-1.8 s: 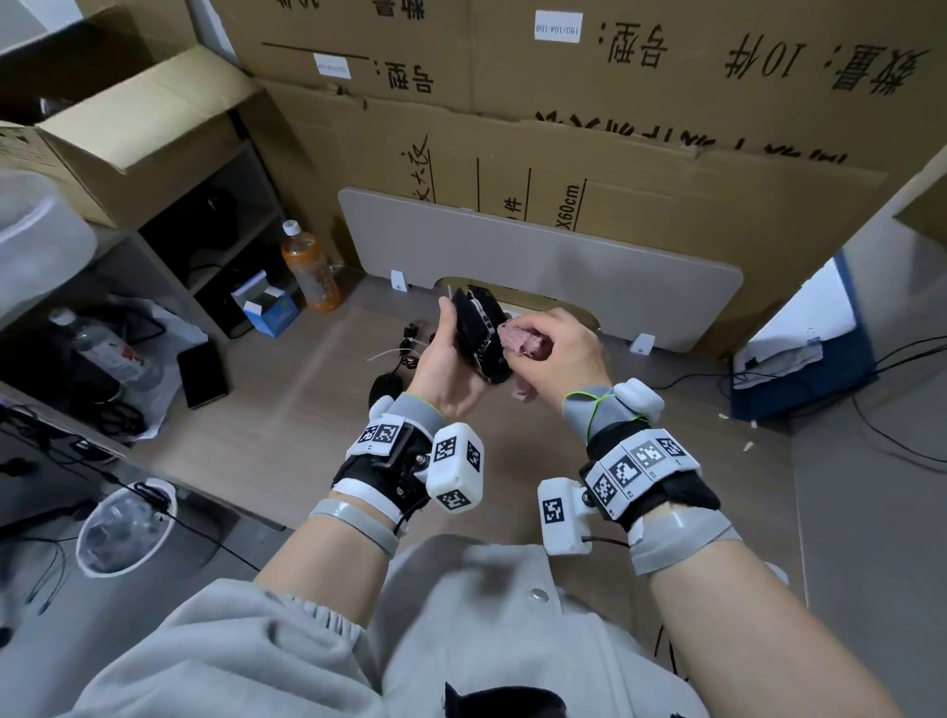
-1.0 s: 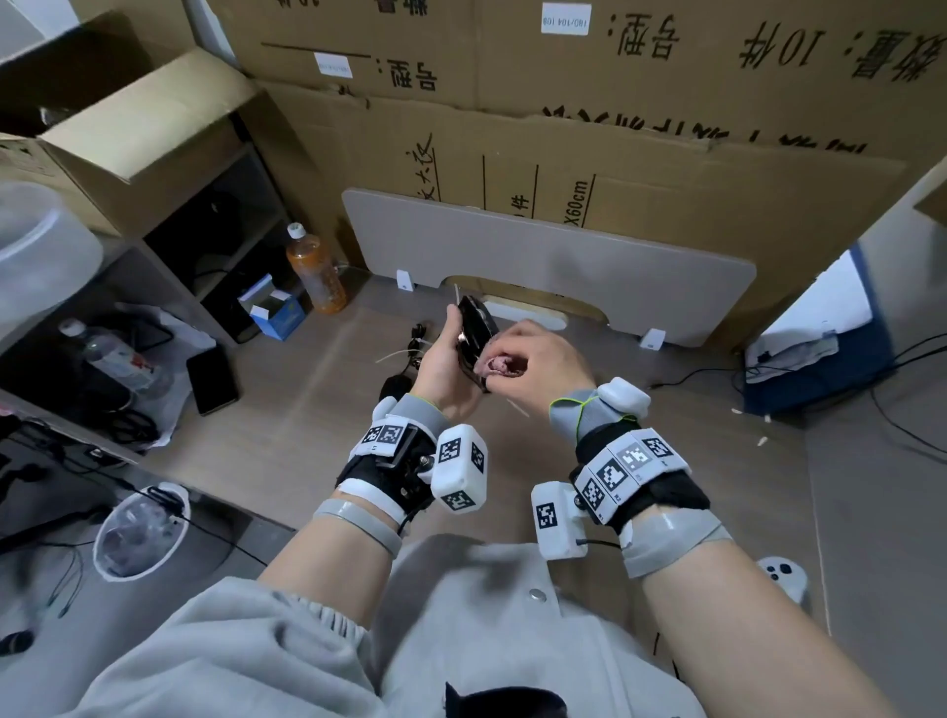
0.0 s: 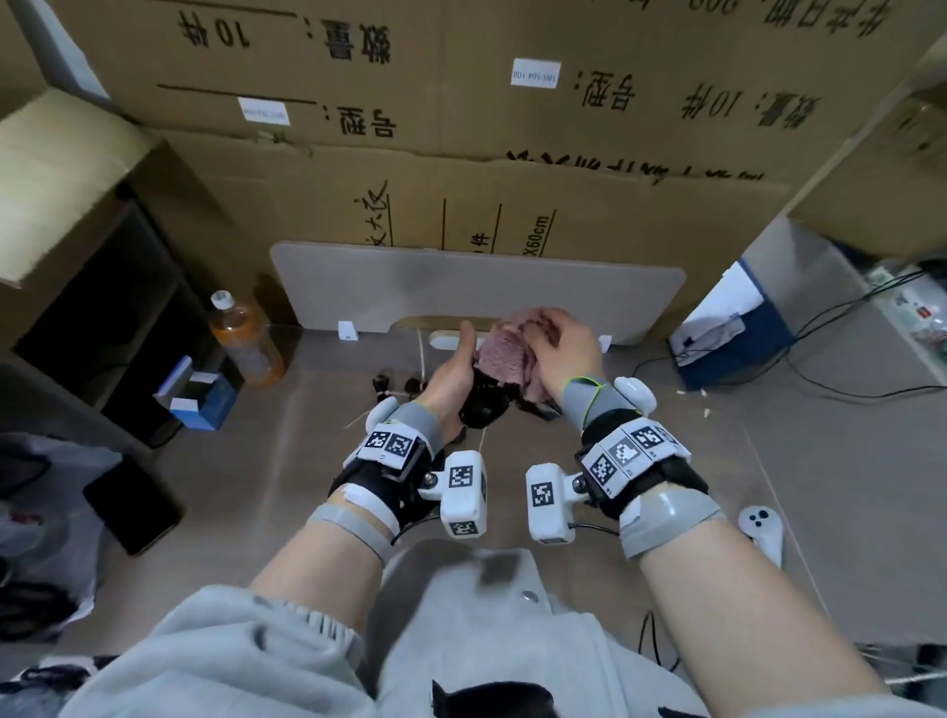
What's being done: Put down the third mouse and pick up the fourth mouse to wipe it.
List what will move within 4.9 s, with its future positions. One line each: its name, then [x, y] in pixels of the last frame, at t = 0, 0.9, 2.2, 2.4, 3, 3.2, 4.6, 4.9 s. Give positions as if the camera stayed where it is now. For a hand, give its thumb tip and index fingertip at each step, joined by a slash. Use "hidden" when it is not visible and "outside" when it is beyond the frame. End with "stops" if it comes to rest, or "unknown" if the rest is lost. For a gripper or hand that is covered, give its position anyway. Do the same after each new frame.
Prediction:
black wired mouse with silver trim: [485, 397] [476, 371] [482, 370] [484, 370] stops
pink cloth: [509, 355] [504, 362] [522, 374] stops
left hand: [475, 315]/[499, 366] [461, 305]/[492, 338] [496, 351]/[499, 352] [495, 350]/[497, 355] [495, 352]/[495, 354] [497, 358]/[494, 359] [501, 366]/[495, 369] [498, 365]/[495, 368]
right hand: [532, 323]/[527, 313] [493, 339]/[505, 335] [516, 337]/[510, 322] [523, 322]/[522, 320] [501, 339]/[502, 329] [512, 336]/[516, 327] [510, 335]/[518, 338] [512, 333]/[521, 327]

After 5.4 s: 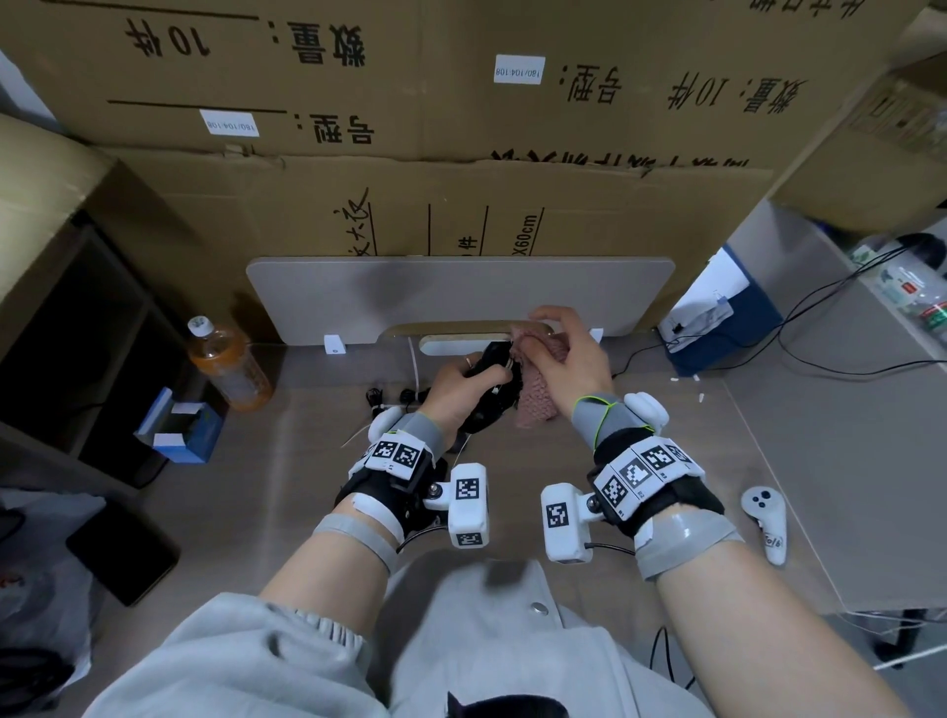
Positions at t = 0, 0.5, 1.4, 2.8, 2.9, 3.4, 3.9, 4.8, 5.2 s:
right hand: [528, 341]/[531, 323] [514, 348]/[515, 343] [519, 347]/[528, 338] [538, 354]/[537, 337] [537, 355]/[532, 341] [508, 365]/[507, 350] [528, 350]/[537, 339] [528, 351]/[534, 337] [513, 361]/[516, 349]

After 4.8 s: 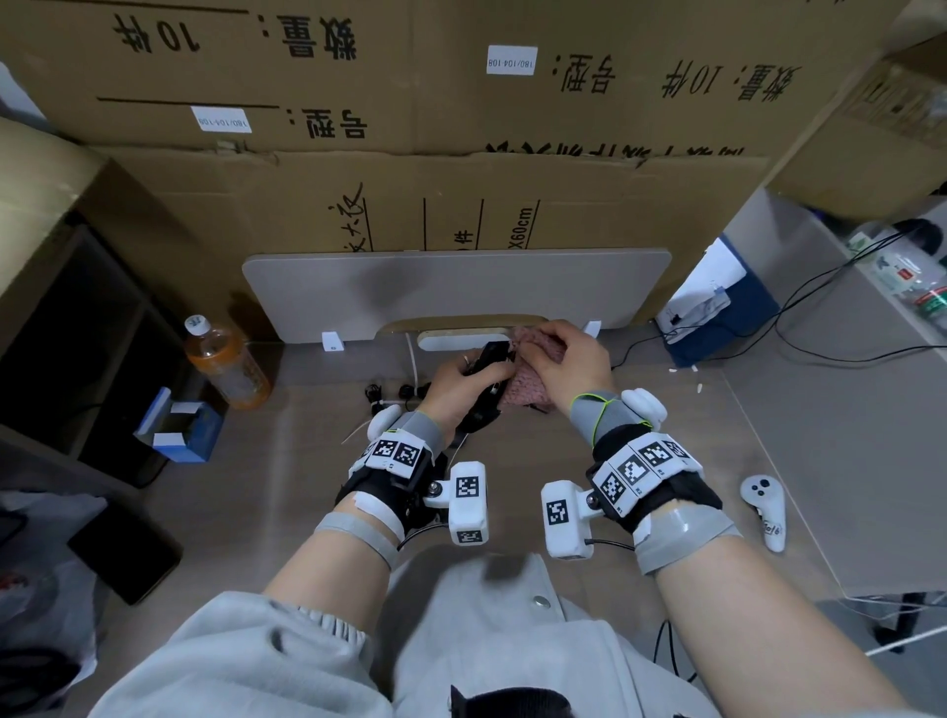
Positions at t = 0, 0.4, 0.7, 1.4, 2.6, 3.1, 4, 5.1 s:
black wired mouse with silver trim: [487, 386] [486, 390] [487, 385] [488, 385] [486, 388] [490, 388] [482, 389] [556, 385]
pink cloth: [528, 378] [525, 383] [528, 376] [527, 376] [524, 383] [533, 375] [519, 390] [595, 384]
left hand: [511, 365]/[507, 365] [512, 369]/[511, 360] [508, 363]/[508, 364] [508, 363]/[508, 363] [504, 366]/[507, 361] [502, 375]/[506, 369] [509, 371]/[509, 368] [567, 377]/[562, 371]
right hand: [526, 343]/[531, 329] [510, 353]/[514, 341] [526, 345]/[532, 329] [519, 345]/[526, 331] [509, 352]/[512, 341] [534, 335]/[541, 324] [509, 352]/[511, 343] [576, 351]/[581, 340]

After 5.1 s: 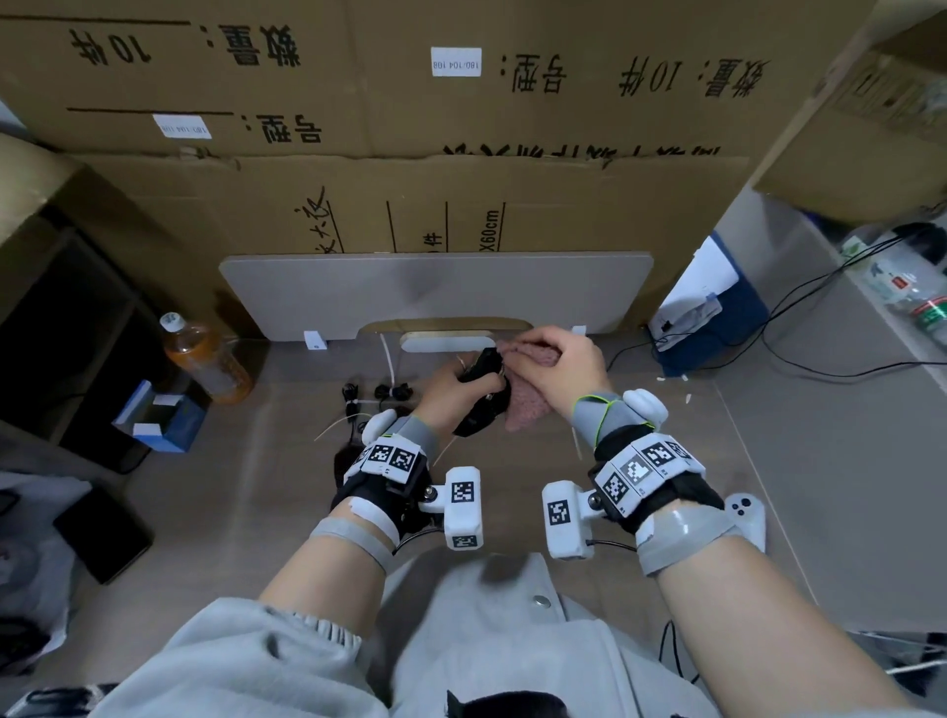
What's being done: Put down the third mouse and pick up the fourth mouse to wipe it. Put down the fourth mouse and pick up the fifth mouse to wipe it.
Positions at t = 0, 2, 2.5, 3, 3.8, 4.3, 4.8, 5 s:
black wired mouse with silver trim: [484, 392] [457, 382] [477, 435] [495, 454] [507, 459] stops
black wired mouse with crackle pattern: hidden hidden [510, 396] [510, 396] [499, 386] [522, 408] [482, 399] [476, 391]
pink cloth: [525, 392] [495, 431] [516, 473] [524, 477] [538, 436] [558, 428] [592, 464] [584, 455]
right hand: [507, 358]/[513, 347] [461, 409]/[471, 389] [480, 459]/[486, 431] [506, 450]/[514, 424] [521, 423]/[529, 421] [533, 407]/[530, 391] [561, 455]/[548, 423] [561, 440]/[546, 406]

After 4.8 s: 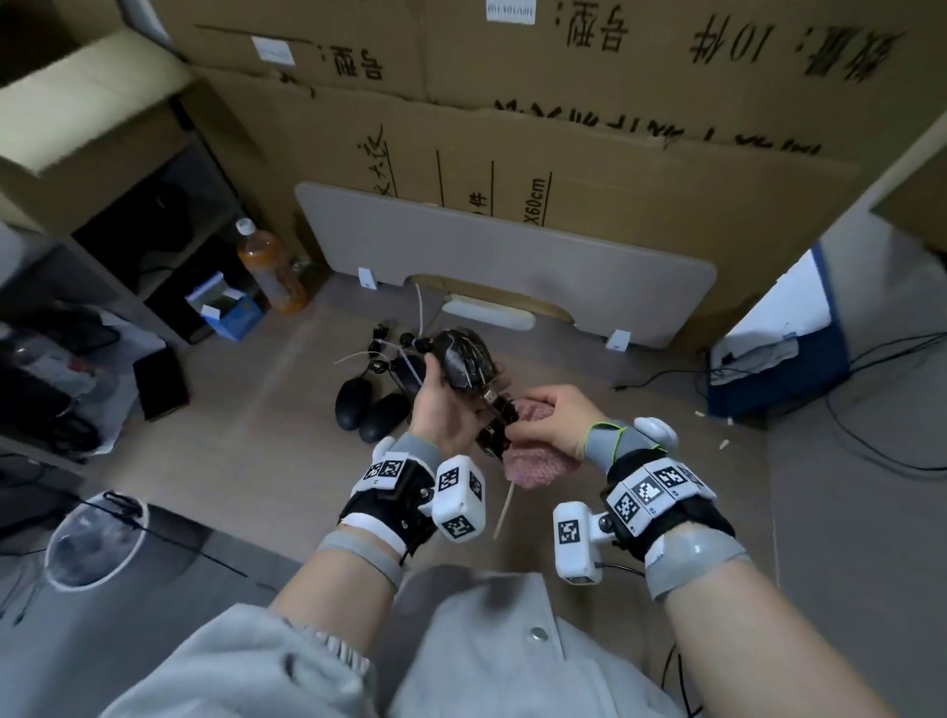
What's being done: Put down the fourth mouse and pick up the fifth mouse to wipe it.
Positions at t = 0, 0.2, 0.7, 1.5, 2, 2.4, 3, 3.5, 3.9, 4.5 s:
black wired mouse with crackle pattern: [463, 360] [460, 350] [474, 317] [477, 316] [471, 334] [477, 359] [469, 326] [455, 329] [444, 317] [453, 319]
pink cloth: [536, 452] [531, 439] [486, 365] [503, 330] [527, 315] [503, 339] [496, 348] [484, 338] [481, 378] [486, 349]
left hand: [426, 359]/[480, 365] [432, 342]/[477, 363] [460, 323]/[501, 350] [468, 318]/[494, 333] [453, 325]/[483, 347] [471, 320]/[503, 378] [450, 300]/[496, 322] [432, 309]/[482, 325] [420, 299]/[480, 327] [426, 299]/[475, 316]
right hand: [504, 431]/[508, 397] [510, 417]/[510, 380] [473, 367]/[474, 341] [505, 314]/[500, 300] [522, 301]/[525, 281] [493, 321]/[477, 296] [496, 323]/[492, 275] [476, 328]/[470, 312] [460, 366]/[464, 354] [475, 334]/[479, 307]

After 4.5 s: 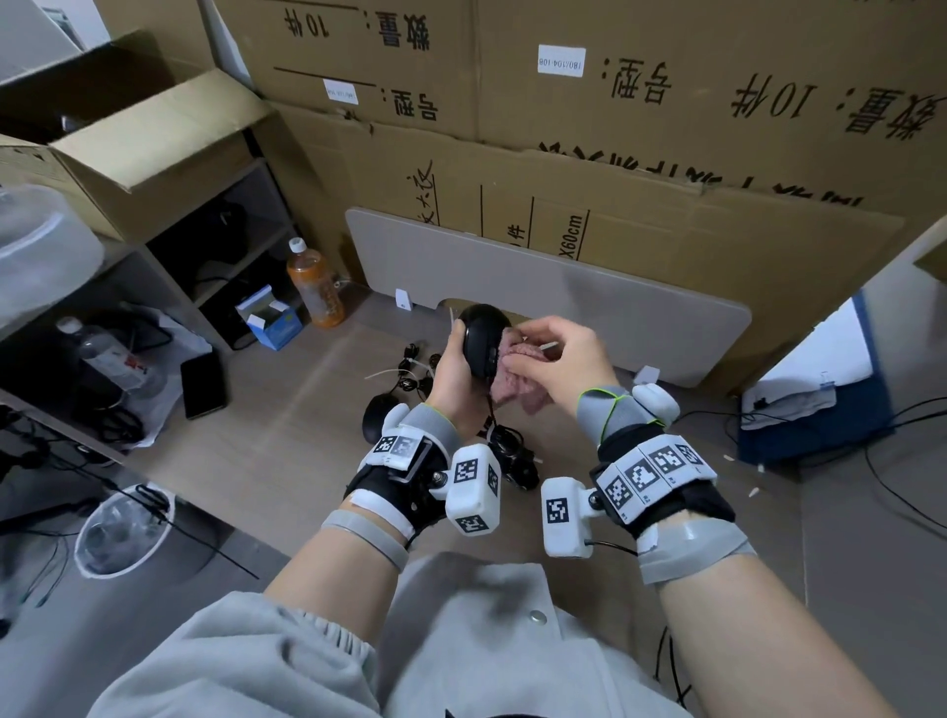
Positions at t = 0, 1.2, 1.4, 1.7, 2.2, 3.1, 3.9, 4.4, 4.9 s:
black wired mouse with crackle pattern: [485, 343] [509, 372] [522, 370] [517, 376] [501, 365] [523, 381] [508, 362] [502, 379] [480, 369]
pink cloth: [516, 375] [547, 363] [558, 359] [552, 358] [542, 354] [574, 427] [552, 421] [536, 332] [509, 369]
left hand: [462, 323]/[507, 343] [508, 343]/[526, 393] [542, 381]/[519, 387] [536, 400]/[517, 387] [524, 391]/[495, 373] [509, 416]/[509, 354] [480, 330]/[518, 355] [479, 333]/[518, 352] [452, 331]/[498, 348]
right hand: [507, 359]/[513, 334] [542, 334]/[552, 327] [562, 333]/[554, 316] [539, 341]/[539, 333] [524, 367]/[525, 342] [550, 341]/[554, 375] [528, 345]/[529, 368] [531, 341]/[522, 306] [506, 374]/[493, 349]

